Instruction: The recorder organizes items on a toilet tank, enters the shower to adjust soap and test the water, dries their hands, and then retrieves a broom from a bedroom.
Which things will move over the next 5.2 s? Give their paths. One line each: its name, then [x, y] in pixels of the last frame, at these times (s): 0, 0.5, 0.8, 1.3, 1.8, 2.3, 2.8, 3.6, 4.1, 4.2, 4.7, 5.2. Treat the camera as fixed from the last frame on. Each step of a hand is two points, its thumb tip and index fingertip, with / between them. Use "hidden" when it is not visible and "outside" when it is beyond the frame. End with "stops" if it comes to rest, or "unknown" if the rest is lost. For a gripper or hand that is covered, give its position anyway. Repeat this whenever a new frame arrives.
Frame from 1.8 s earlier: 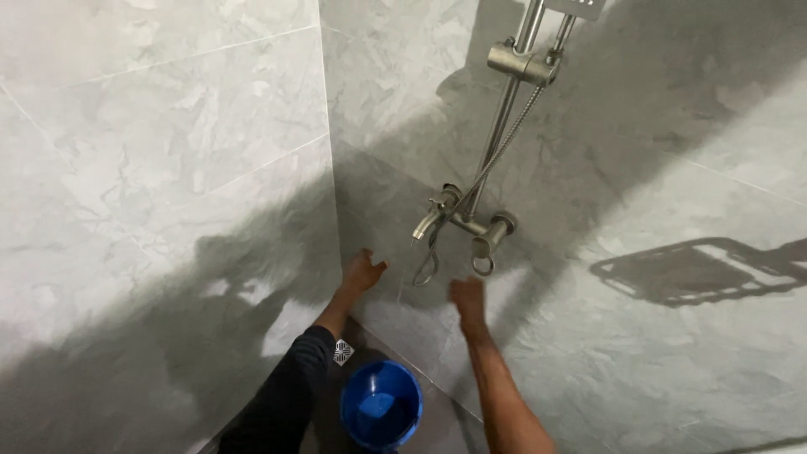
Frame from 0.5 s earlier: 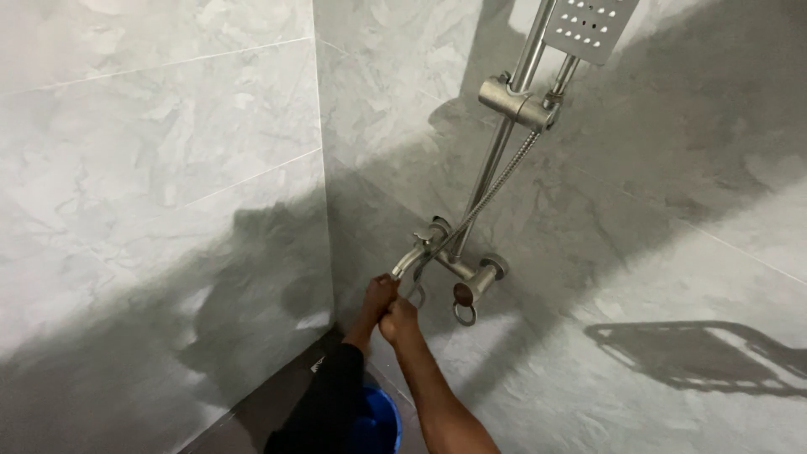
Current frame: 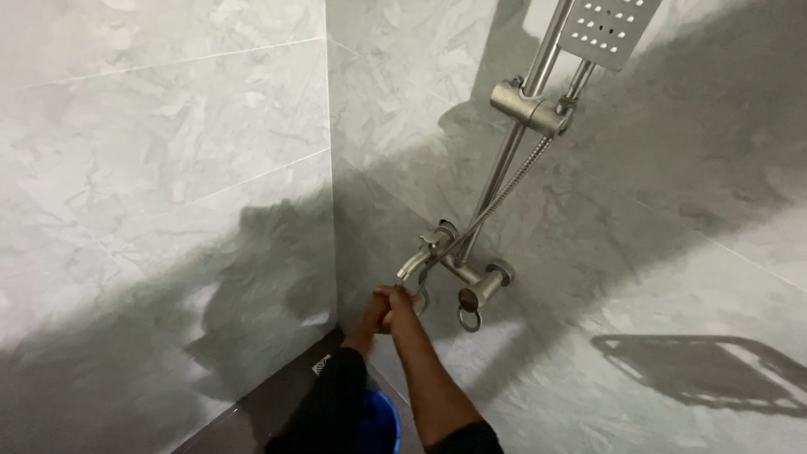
metal faucet lever with ring end: [469, 313] [469, 313] [469, 313] [469, 313] [469, 313] [469, 313] [469, 313] [469, 313] [469, 313] [480, 312] [495, 316] [488, 316]
left hand: [397, 294]/[403, 299] [394, 308]/[389, 305] [395, 282]/[406, 293] [400, 286]/[406, 292] [413, 286]/[407, 285] [408, 283]/[413, 286] [393, 278]/[406, 289] [411, 284]/[405, 287] [408, 312]/[396, 315] [416, 310]/[402, 317] [419, 323]/[413, 318] [515, 400]/[512, 368]
right hand: [382, 278]/[389, 280] [379, 284]/[383, 286] [385, 299]/[389, 300] [374, 304]/[376, 292] [396, 294]/[394, 285] [388, 282]/[388, 284] [391, 278]/[396, 289] [401, 292]/[393, 291] [454, 317]/[452, 315] [471, 321]/[471, 320] [496, 324]/[507, 345] [533, 382]/[572, 381]

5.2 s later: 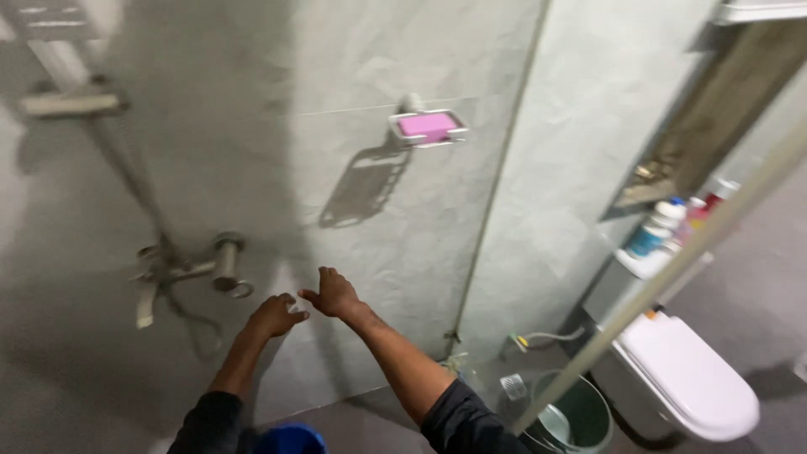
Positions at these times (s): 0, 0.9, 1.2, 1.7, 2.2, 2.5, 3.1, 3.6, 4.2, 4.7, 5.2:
left hand: [307, 315]/[290, 301] [503, 425]/[507, 405] outside outside/[599, 449] [723, 443]/[744, 395] outside/[792, 407] outside outside outside outside outside
right hand: [299, 292]/[322, 267] outside/[536, 449] outside outside outside outside outside outside outside outside outside

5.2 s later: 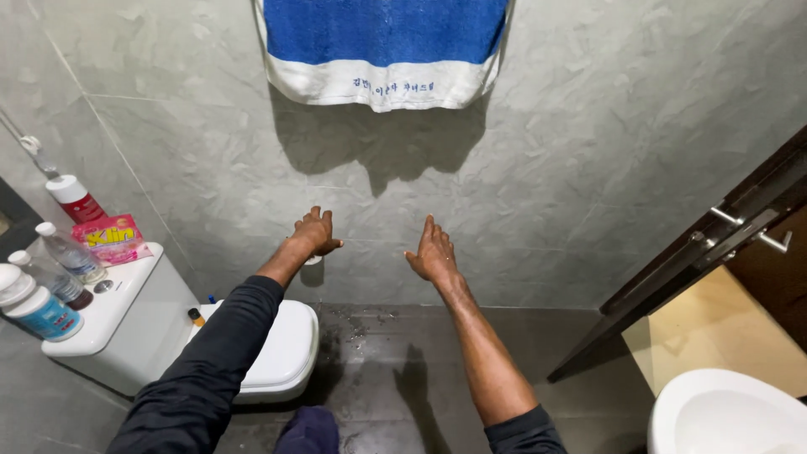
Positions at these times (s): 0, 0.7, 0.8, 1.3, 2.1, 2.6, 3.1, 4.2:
blue, white and red towel: [385, 48] [385, 48] [385, 48] [385, 48] outside outside outside outside
left hand: [342, 242]/[327, 212] [375, 205]/[364, 177] [382, 200]/[370, 173] [404, 148]/[389, 130] [407, 104]/[414, 98] [413, 95]/[423, 89] [384, 113]/[396, 105] [436, 76]/[451, 69]
right hand: [405, 254]/[433, 214] [411, 209]/[435, 174] [413, 201]/[436, 166] [424, 160]/[443, 125] [453, 79]/[456, 62] [455, 78]/[450, 63] [465, 43]/[471, 33] [464, 58]/[461, 38]

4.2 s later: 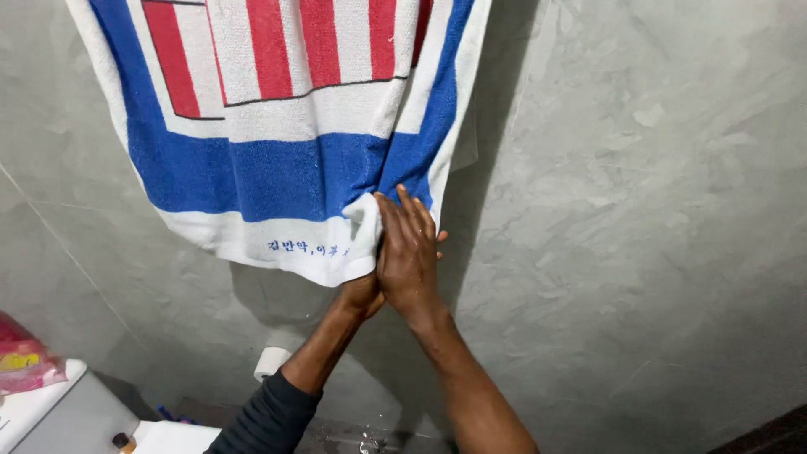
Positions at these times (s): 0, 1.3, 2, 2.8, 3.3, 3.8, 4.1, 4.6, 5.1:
blue, white and red towel: [284, 136] [307, 160] [377, 159] [453, 184] hidden hidden hidden hidden hidden
dark wooden bathroom door with silver handles: [779, 439] [779, 439] [779, 439] [779, 439] [779, 439] [779, 439] outside outside outside
left hand: [363, 234]/[392, 221] [425, 229]/[442, 227] [425, 199]/[451, 199] [478, 282]/[495, 283] outside outside outside outside outside
right hand: [388, 226]/[385, 196] [434, 239]/[442, 203] [448, 262]/[446, 234] [511, 288]/[506, 283] outside outside outside outside outside

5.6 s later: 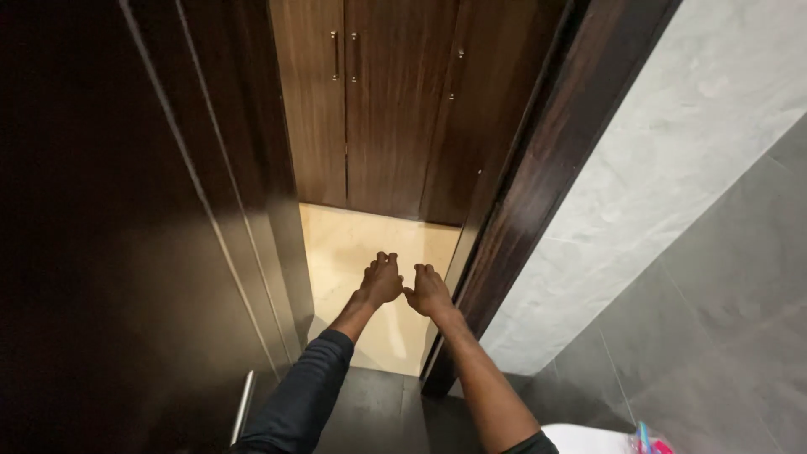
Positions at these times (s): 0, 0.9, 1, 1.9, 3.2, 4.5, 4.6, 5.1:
left hand: [402, 280]/[393, 258] [385, 207]/[379, 186] [384, 196]/[377, 175] [380, 138]/[373, 124] [327, 109]/[315, 98] [236, 95]/[220, 87] [225, 92]/[208, 84] [189, 85]/[170, 78]
right hand: [406, 291]/[419, 266] [404, 206]/[415, 189] [404, 193]/[415, 177] [398, 133]/[406, 122] [336, 97]/[336, 87] [244, 87]/[241, 77] [234, 85]/[229, 76] [197, 73]/[191, 66]

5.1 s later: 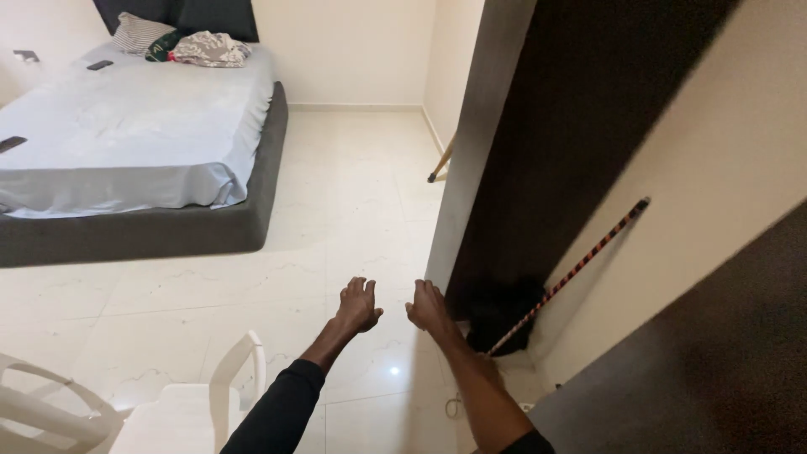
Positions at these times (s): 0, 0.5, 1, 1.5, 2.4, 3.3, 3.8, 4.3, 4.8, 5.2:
left hand: [382, 311]/[372, 280] [364, 250]/[355, 226] [347, 204]/[338, 183] [345, 170]/[337, 151] [365, 122]/[361, 108] [367, 99]/[365, 88] [377, 88]/[375, 79] [399, 76]/[400, 68] [411, 82]/[414, 75] [423, 78]/[426, 70]
right hand: [408, 305]/[420, 283] [396, 247]/[406, 231] [369, 203]/[377, 189] [368, 170]/[376, 160] [386, 123]/[394, 117] [387, 106]/[395, 102] [394, 96]/[402, 94] [419, 89]/[426, 89] [426, 93]/[436, 93] [437, 95]/[448, 97]

